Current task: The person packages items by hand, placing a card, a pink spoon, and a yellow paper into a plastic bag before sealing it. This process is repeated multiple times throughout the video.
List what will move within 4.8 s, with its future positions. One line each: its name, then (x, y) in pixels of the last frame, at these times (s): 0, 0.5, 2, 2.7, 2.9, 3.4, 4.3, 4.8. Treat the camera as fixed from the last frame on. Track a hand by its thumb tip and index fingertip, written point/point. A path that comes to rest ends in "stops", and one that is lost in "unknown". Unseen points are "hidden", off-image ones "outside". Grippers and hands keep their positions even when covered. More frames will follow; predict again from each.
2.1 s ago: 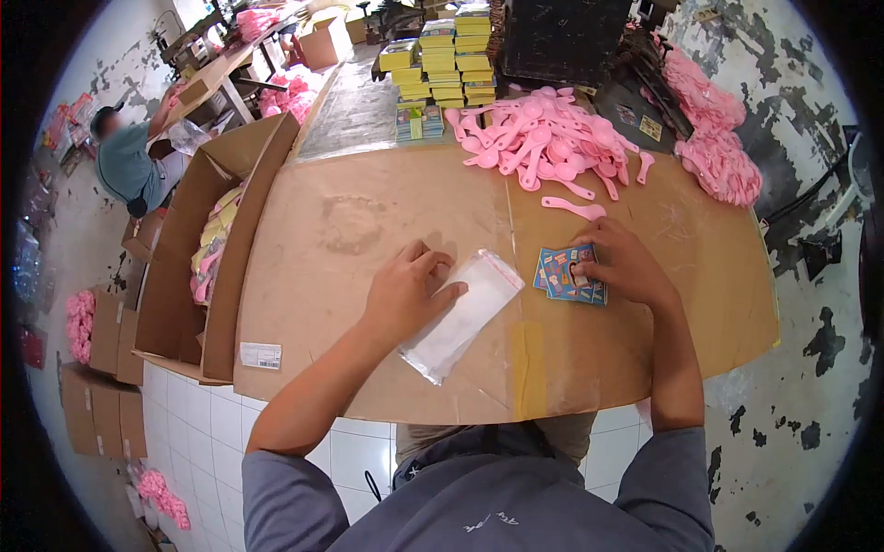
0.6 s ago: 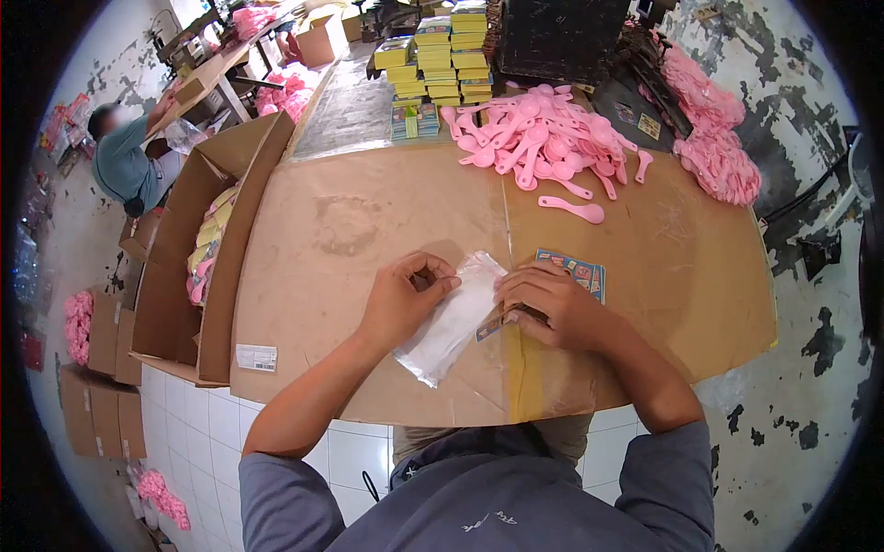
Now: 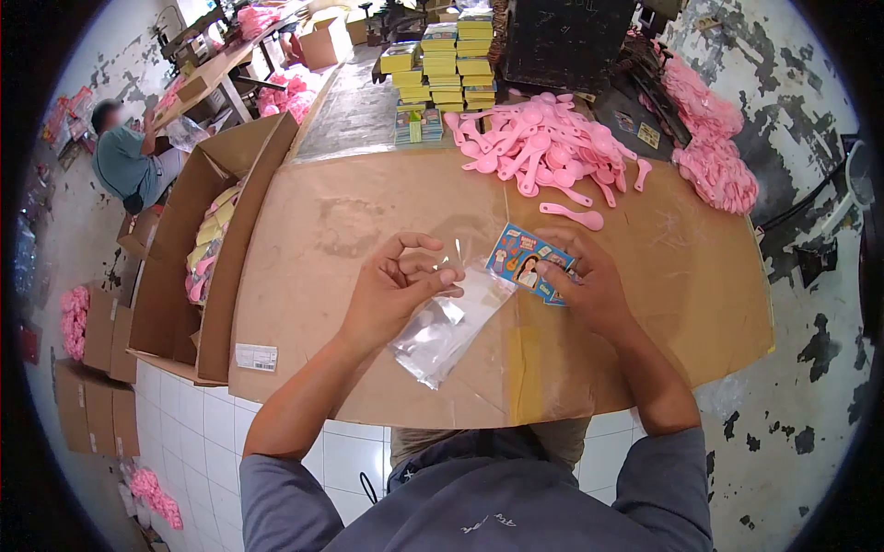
blue picture card with yellow back: (529, 264) (493, 304) (456, 334) (448, 342) (454, 350) (475, 322) (474, 339) (470, 332)
clear plastic bag: (439, 306) (459, 320) (457, 330) (459, 330) (462, 335) (475, 311) (476, 321) (472, 313)
pink plastic spoon: (573, 215) (573, 215) (497, 259) (440, 351) (447, 352) (452, 360) (460, 373) (464, 364)
left hand: (445, 273)/(438, 247) (474, 311)/(476, 272) (468, 298)/(478, 277) (468, 297)/(481, 280) (463, 305)/(479, 273) (470, 315)/(482, 266) (461, 307)/(468, 263) (456, 284)/(459, 250)
right hand: (540, 264)/(534, 238) (510, 290)/(496, 261) (516, 244)/(515, 199) (490, 272)/(471, 251) (494, 313)/(483, 304) (501, 283)/(492, 268) (529, 224)/(536, 209) (715, 217)/(715, 190)

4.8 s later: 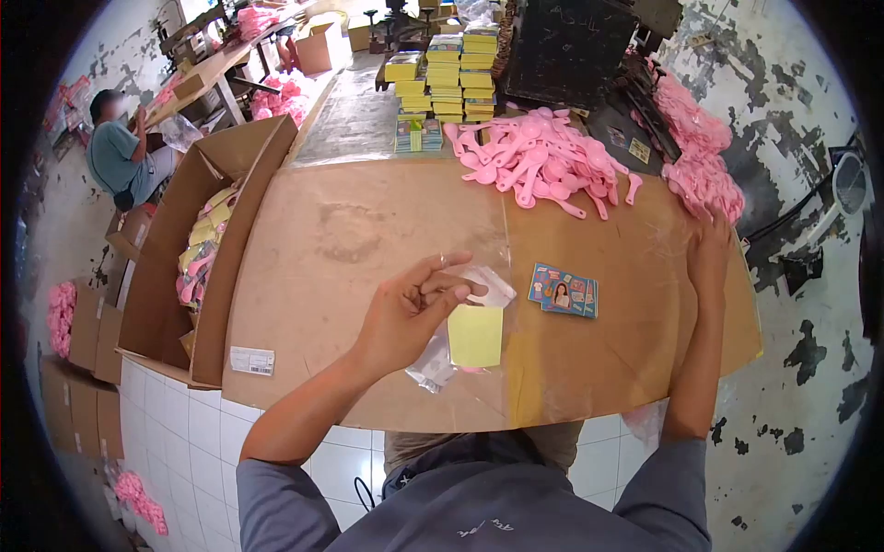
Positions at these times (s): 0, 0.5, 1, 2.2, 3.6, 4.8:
blue picture card with yellow back: (475, 335) (476, 323) (487, 315) (487, 311) hidden hidden
pink plastic spoon: (472, 366) (476, 354) (483, 352) (485, 352) hidden hidden
blue picture card with yellow back: (565, 291) (565, 291) (565, 291) (565, 291) (575, 290) (505, 333)
clear plastic bag: (434, 362) (434, 362) (434, 362) (434, 362) (453, 326) (450, 326)
left hand: (463, 290)/(465, 257) (459, 283)/(457, 249) (463, 294)/(471, 282) (457, 286)/(471, 276) (456, 296)/(454, 277) (455, 293)/(455, 281)
right hand: (704, 228)/(704, 203) (496, 301)/(484, 274) (512, 283)/(502, 277) (509, 317)/(491, 275) (574, 283)/(572, 269) (511, 330)/(500, 314)

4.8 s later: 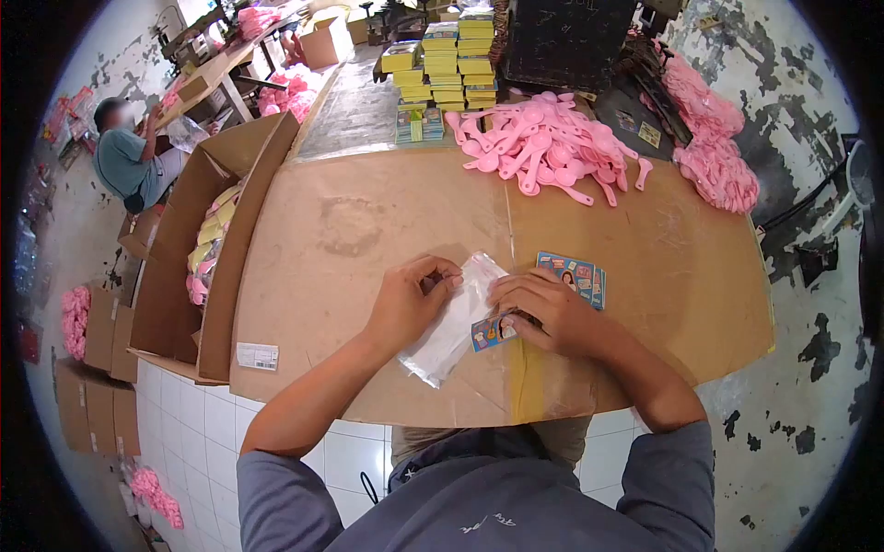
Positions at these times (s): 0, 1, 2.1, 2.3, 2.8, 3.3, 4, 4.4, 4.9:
blue picture card with yellow back: (497, 330) (487, 300) (454, 310) (455, 312) (450, 337) (452, 344) (455, 357) (456, 361) (452, 342)
clear plastic bag: (452, 319) (455, 319) (455, 306) (456, 308) (452, 328) (463, 319) (457, 336) (461, 347) (456, 327)
pink plastic spoon: hidden hidden (551, 223) (520, 251) (455, 314) (471, 330) hidden hidden (475, 310)
left hand: (455, 285)/(455, 273) (471, 304)/(475, 268) (460, 279)/(462, 250) (466, 283)/(469, 255) (461, 285)/(471, 281) (459, 300)/(469, 257) (473, 306)/(472, 264) (476, 317)/(468, 275) (467, 302)/(472, 281)
right hand: (511, 323)/(500, 307) (498, 290)/(486, 261) (573, 219)/(570, 208) (549, 236)/(543, 223) (491, 286)/(465, 249) (495, 292)/(486, 284) (480, 287)/(472, 267) (471, 279)/(476, 258) (703, 208)/(696, 198)

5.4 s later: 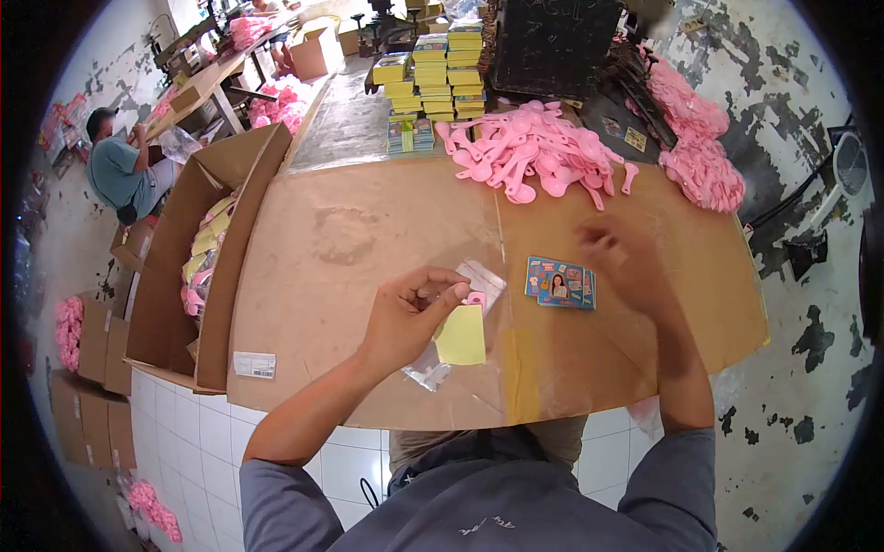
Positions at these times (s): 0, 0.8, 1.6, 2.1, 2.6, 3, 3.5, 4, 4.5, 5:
blue picture card with yellow back: (460, 334) (477, 319) (478, 325) (477, 327) (476, 318) (415, 247) hidden hidden hidden hidden
clear plastic bag: (460, 320) (477, 311) (478, 321) (477, 324) (476, 315) (412, 245) hidden hidden hidden hidden
pink plastic spoon: (474, 299) (495, 282) (498, 289) (496, 288) (493, 279) (406, 193) hidden hidden hidden hidden
blue picture card with yellow back: (559, 283) (559, 283) (559, 283) (559, 283) (559, 283) (559, 283) (552, 282) (560, 274) (518, 271) (526, 274)
clear plastic bag: (427, 370) (427, 370) (427, 370) (427, 370) (427, 370) (427, 370) (427, 370) (447, 324) (441, 324) (450, 316)
left hand: (463, 291)/(464, 288) (455, 291)/(461, 281) (444, 297)/(458, 286) (456, 291)/(458, 279) (453, 284)/(456, 263) (385, 247)/(387, 240) (438, 293)/(426, 272) (440, 297)/(431, 290) (463, 299)/(456, 264) (467, 307)/(471, 290)
right hand: (587, 255)/(585, 226) (507, 282)/(500, 278) (515, 291)/(502, 285) (508, 299)/(499, 286) (500, 314)/(484, 275) (539, 260)/(535, 225) (572, 277)/(570, 250) (575, 261)/(576, 250) (536, 260)/(532, 240) (532, 268)/(531, 251)

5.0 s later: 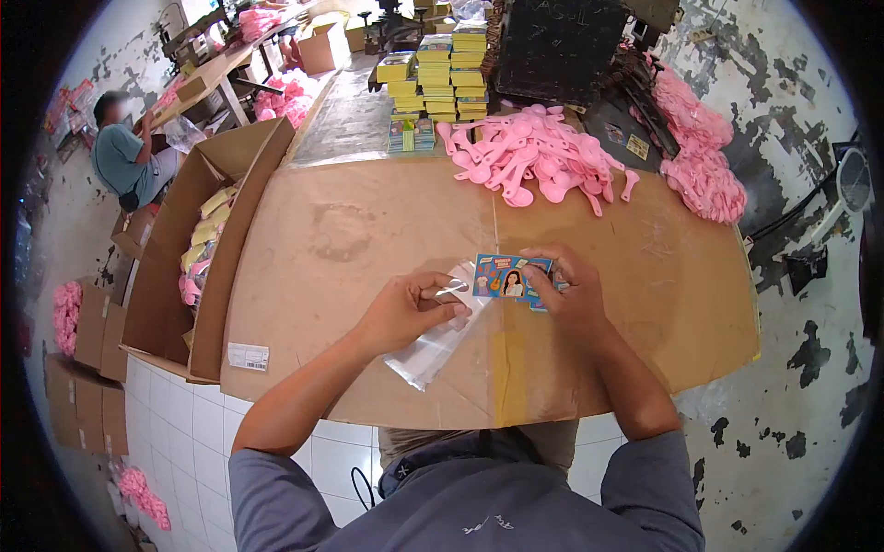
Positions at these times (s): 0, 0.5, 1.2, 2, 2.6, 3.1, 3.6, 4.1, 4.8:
blue picture card with yellow back: (512, 277) (503, 288) (444, 319) (432, 326) (437, 310) (429, 326) (425, 345) (419, 354) (404, 376)
clear plastic bag: (439, 316) (439, 319) (443, 321) (438, 323) (441, 306) (438, 325) (443, 335) (460, 319) (439, 338)
pink plastic spoon: hidden hidden hidden hidden hidden (494, 283) (447, 334) (478, 323) (464, 319)
pile of pink plastic spoons: (533, 155) (533, 155) (533, 155) (519, 169) stops
left hand: (459, 307)/(463, 291) (459, 305)/(460, 304) (454, 299)/(458, 292) (455, 302)/(457, 296) (445, 284)/(451, 280) (453, 300)/(459, 290) (457, 319)/(473, 303) (452, 326)/(467, 277) (460, 308)/(467, 277)
right hand: (525, 272)/(525, 255) (513, 290)/(508, 273) (525, 254)/(517, 232) (566, 183)/(573, 161) (599, 172)/(594, 167) (504, 279)/(494, 272) (492, 293)/(454, 266) (501, 294)/(488, 281) (481, 266)/(474, 245)

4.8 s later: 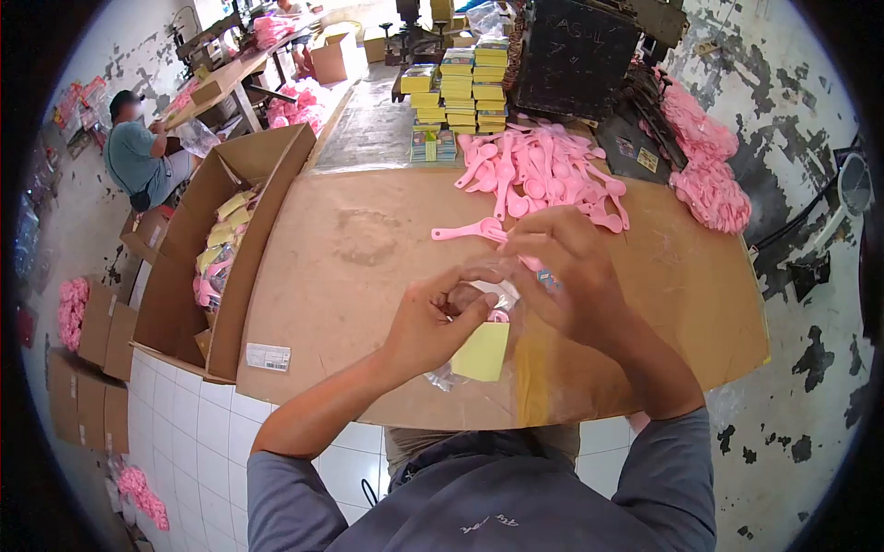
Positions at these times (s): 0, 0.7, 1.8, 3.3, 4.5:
blue picture card with yellow back: (481, 351) (467, 360) (490, 322) (496, 321) hidden
clear plastic bag: (482, 331) (471, 346) (490, 309) (496, 320) hidden
pink plastic spoon: (497, 317) (492, 329) (503, 287) (509, 285) hidden
clear plastic bag: hidden hidden (447, 356) (447, 356) (464, 327)
left hand: (491, 309)/(497, 280) (487, 318)/(489, 283) (478, 294)/(486, 286) (473, 296)/(476, 278) (466, 300)/(458, 291)
right hand: (516, 267)/(511, 247) (594, 251)/(595, 258) (513, 292)/(505, 281) (515, 320)/(500, 281) (583, 284)/(582, 268)

